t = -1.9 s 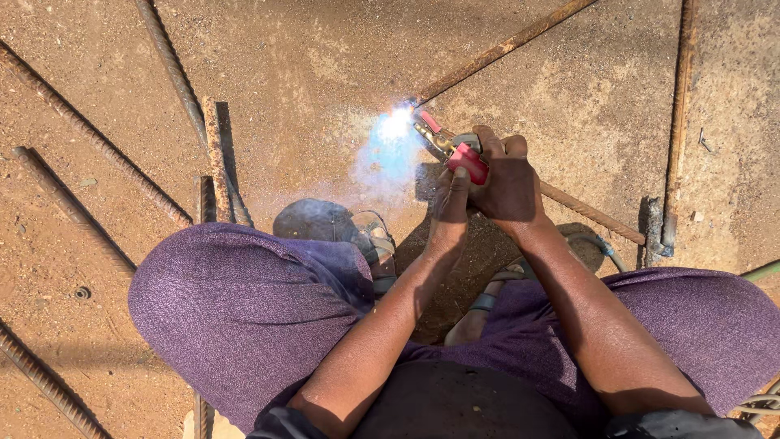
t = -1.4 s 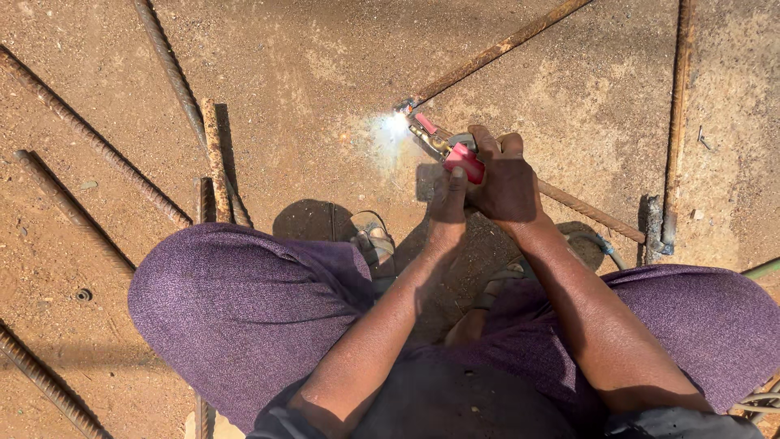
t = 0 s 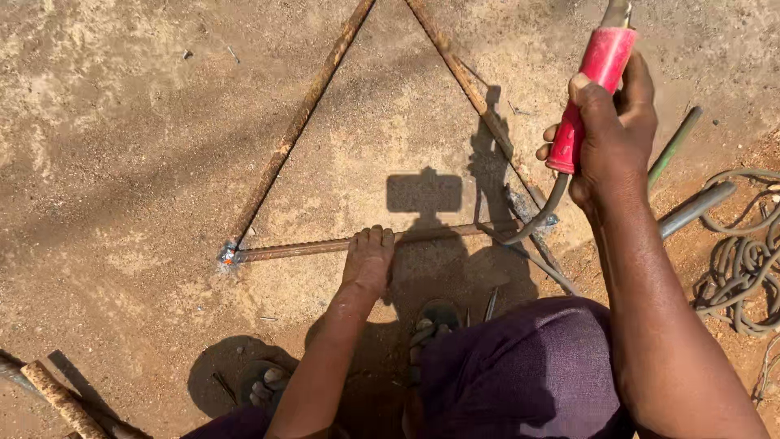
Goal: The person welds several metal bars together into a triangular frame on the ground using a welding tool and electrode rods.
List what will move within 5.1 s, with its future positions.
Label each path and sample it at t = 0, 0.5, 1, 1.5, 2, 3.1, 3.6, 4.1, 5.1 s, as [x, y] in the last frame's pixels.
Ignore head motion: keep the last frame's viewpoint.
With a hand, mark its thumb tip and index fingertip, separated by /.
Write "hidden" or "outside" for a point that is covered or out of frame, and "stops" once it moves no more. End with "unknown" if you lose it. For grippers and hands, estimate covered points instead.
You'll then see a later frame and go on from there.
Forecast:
red-handled welding electrode holder: [597, 76] [494, 25] outside outside outside outside outside outside outside
left hand: [370, 274]/[386, 223] [362, 245]/[371, 207] [373, 243]/[371, 208] [362, 205]/[349, 168] [286, 133]/[290, 123] [278, 98]/[287, 96] [298, 72]/[299, 67] stops

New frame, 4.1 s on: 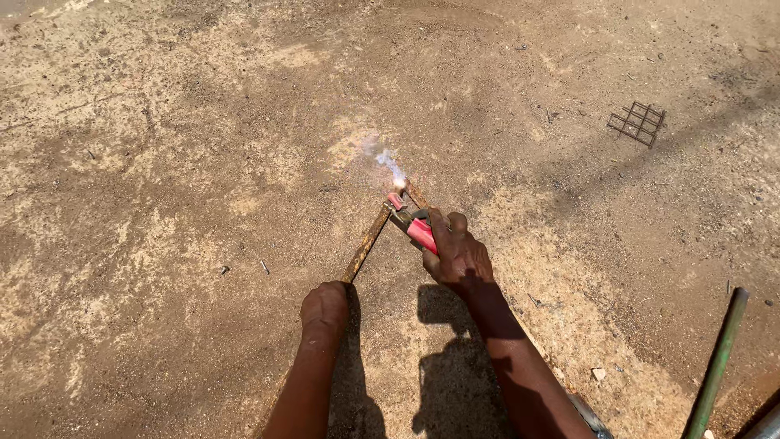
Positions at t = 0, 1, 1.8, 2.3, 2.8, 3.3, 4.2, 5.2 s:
red-handled welding electrode holder: [420, 232] [440, 217] [445, 216] [442, 215] [435, 219] [438, 218] [435, 221] [431, 220]
right hand: [429, 255]/[435, 211] [433, 236]/[459, 200] [437, 234]/[468, 200] [436, 235]/[467, 200] [432, 238]/[458, 198] [432, 238]/[463, 200] [431, 240]/[459, 200] [429, 239]/[455, 199]

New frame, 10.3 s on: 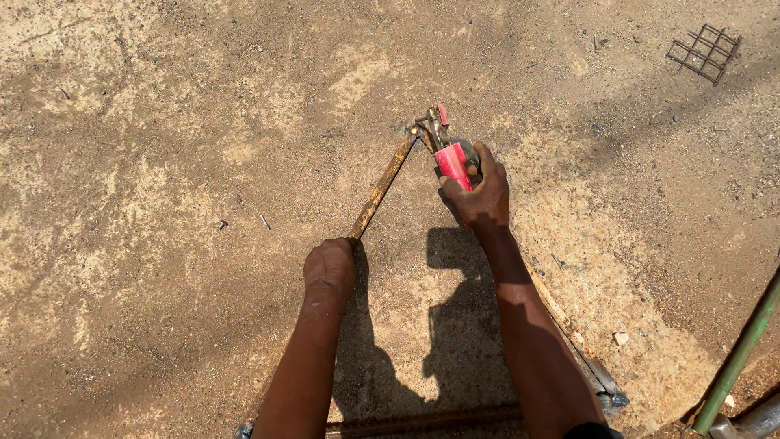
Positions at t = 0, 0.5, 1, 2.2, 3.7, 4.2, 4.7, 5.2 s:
red-handled welding electrode holder: [452, 162] [445, 167] [450, 165] [449, 164] [436, 168] [444, 163] stops
right hand: [444, 183]/[480, 144] [440, 187]/[472, 142] [442, 186]/[476, 145] [440, 183]/[474, 147] [438, 187]/[457, 142] [438, 179]/[473, 143] stops

